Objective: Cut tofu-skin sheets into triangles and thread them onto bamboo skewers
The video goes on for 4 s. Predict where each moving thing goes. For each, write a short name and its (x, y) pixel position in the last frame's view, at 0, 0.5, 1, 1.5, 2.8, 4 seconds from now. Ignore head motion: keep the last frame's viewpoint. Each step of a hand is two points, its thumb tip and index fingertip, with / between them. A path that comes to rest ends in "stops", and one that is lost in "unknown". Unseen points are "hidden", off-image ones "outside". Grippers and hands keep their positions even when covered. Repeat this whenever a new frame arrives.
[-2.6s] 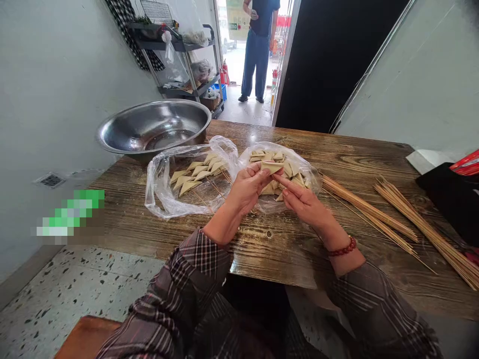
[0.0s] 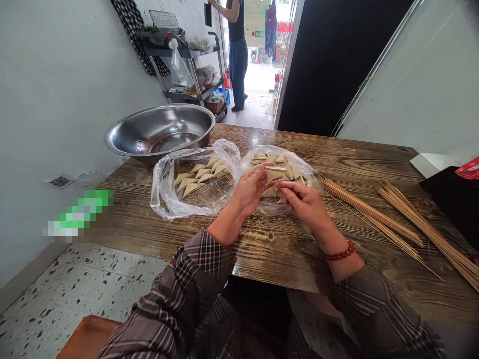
thin bamboo skewer: (278, 182) (280, 178) (274, 186) (275, 186) (296, 170) (275, 191)
beige tofu-skin triangle: (274, 174) (275, 172) (269, 175) (269, 176) (296, 168) (273, 187)
left hand: (267, 165)/(274, 166) (261, 163)/(271, 164) (268, 165)/(273, 169) (269, 166)/(273, 174) (263, 191)/(264, 193) (255, 165)/(255, 164)
right hand: (281, 190)/(274, 187) (285, 188)/(278, 184) (275, 193)/(269, 191) (276, 194)/(269, 192) (299, 178)/(294, 181) (280, 198)/(273, 197)

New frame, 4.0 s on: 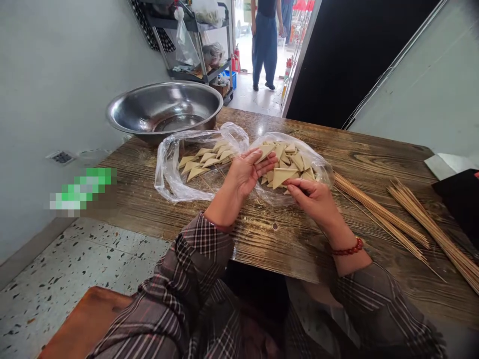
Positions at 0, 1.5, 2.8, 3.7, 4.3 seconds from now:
beige tofu-skin triangle: (266, 151) (274, 160) (266, 153) stops
left hand: (264, 152)/(264, 151) (277, 159)/(283, 152) (263, 154)/(265, 147) (263, 154)/(265, 148) (268, 154)/(268, 148)

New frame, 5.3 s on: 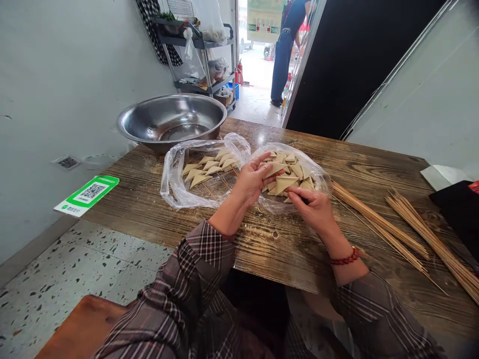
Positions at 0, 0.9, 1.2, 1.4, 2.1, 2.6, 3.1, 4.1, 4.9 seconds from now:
beige tofu-skin triangle: (273, 169) (276, 166) (275, 166) (273, 165) (275, 167) (275, 165) (276, 166) (278, 169) (279, 178)
left hand: (274, 163)/(274, 155) (275, 161)/(282, 164) (275, 160)/(279, 163) (273, 159)/(276, 162) (276, 161)/(280, 164) (276, 161)/(277, 162) (278, 161)/(279, 163) (280, 162)/(284, 166) (280, 162)/(287, 165)

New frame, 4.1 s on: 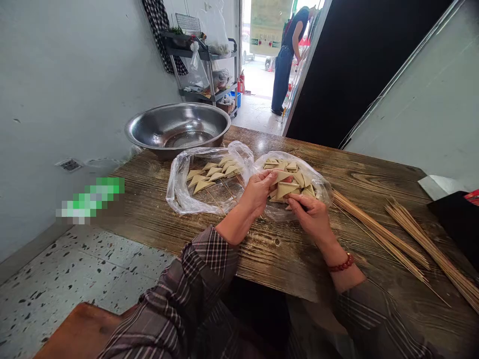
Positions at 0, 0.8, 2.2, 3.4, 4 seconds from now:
thin bamboo skewer: (287, 193) (287, 195) (288, 195) (309, 181) (308, 181)
beige tofu-skin triangle: (285, 189) (290, 191) (290, 192) (311, 178) (309, 179)
beige tofu-skin triangle: (281, 177) (283, 185) (283, 187) (309, 166) (307, 167)
left hand: (283, 170)/(287, 174) (284, 170)/(290, 173) (288, 170)/(292, 176) (278, 184)/(282, 183) (275, 188)/(276, 187)
right hand: (289, 201)/(283, 198) (288, 200)/(282, 201) (287, 200)/(281, 202) (313, 187)/(305, 188) (311, 187)/(304, 188)

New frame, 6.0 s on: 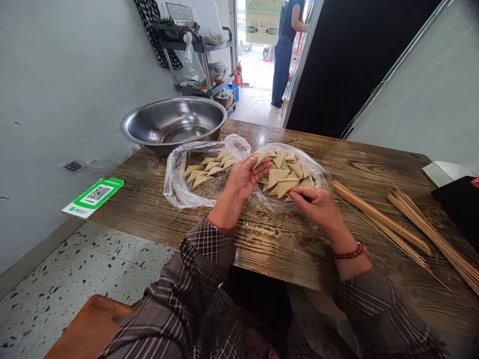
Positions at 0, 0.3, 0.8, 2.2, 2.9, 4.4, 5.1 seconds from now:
beige tofu-skin triangle: (261, 158) (262, 157) (263, 157) (267, 157) (269, 159) (270, 164) (272, 163)
left hand: (259, 158)/(262, 154) (259, 158)/(262, 154) (259, 158)/(263, 153) (265, 158)/(265, 155) (270, 159)/(270, 158) (273, 158)/(278, 163) (273, 156)/(278, 158)

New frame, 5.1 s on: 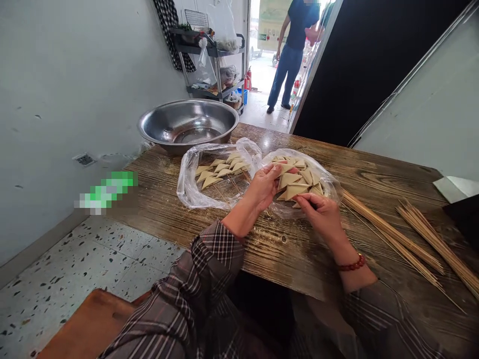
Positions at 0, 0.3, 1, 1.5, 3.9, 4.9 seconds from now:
left hand: (286, 161)/(290, 164) (289, 163)/(293, 166) (283, 163)/(289, 163) (284, 163)/(289, 164) (297, 183)/(299, 185) (298, 174)/(297, 177)
right hand: (298, 198)/(293, 202) (296, 199)/(291, 201) (295, 200)/(289, 197) (295, 199)/(288, 197) (263, 163)/(262, 165) (358, 212)/(357, 214)

